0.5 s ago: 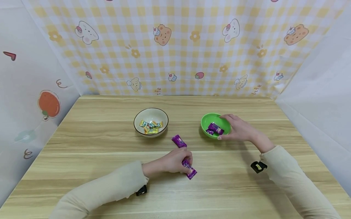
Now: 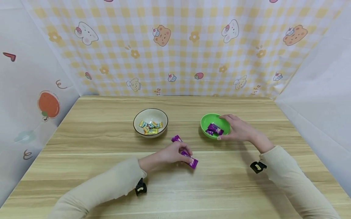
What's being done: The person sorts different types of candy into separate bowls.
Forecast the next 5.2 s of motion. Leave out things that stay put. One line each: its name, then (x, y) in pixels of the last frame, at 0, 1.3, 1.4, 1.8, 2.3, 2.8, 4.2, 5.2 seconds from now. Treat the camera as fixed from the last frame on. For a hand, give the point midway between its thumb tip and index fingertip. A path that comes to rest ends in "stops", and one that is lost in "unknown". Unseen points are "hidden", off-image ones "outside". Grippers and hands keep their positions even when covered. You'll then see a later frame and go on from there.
purple wrapped candy: (190, 160) (214, 130) (214, 130) (214, 130) (214, 130) (214, 130) (214, 130) hidden
purple wrapped candy: (178, 141) (178, 141) (178, 141) (178, 141) (178, 141) (183, 149) (192, 134) (213, 127)
left hand: (190, 160) (211, 119) (212, 119) (198, 126) (185, 140) (184, 147) (196, 131) (211, 115)

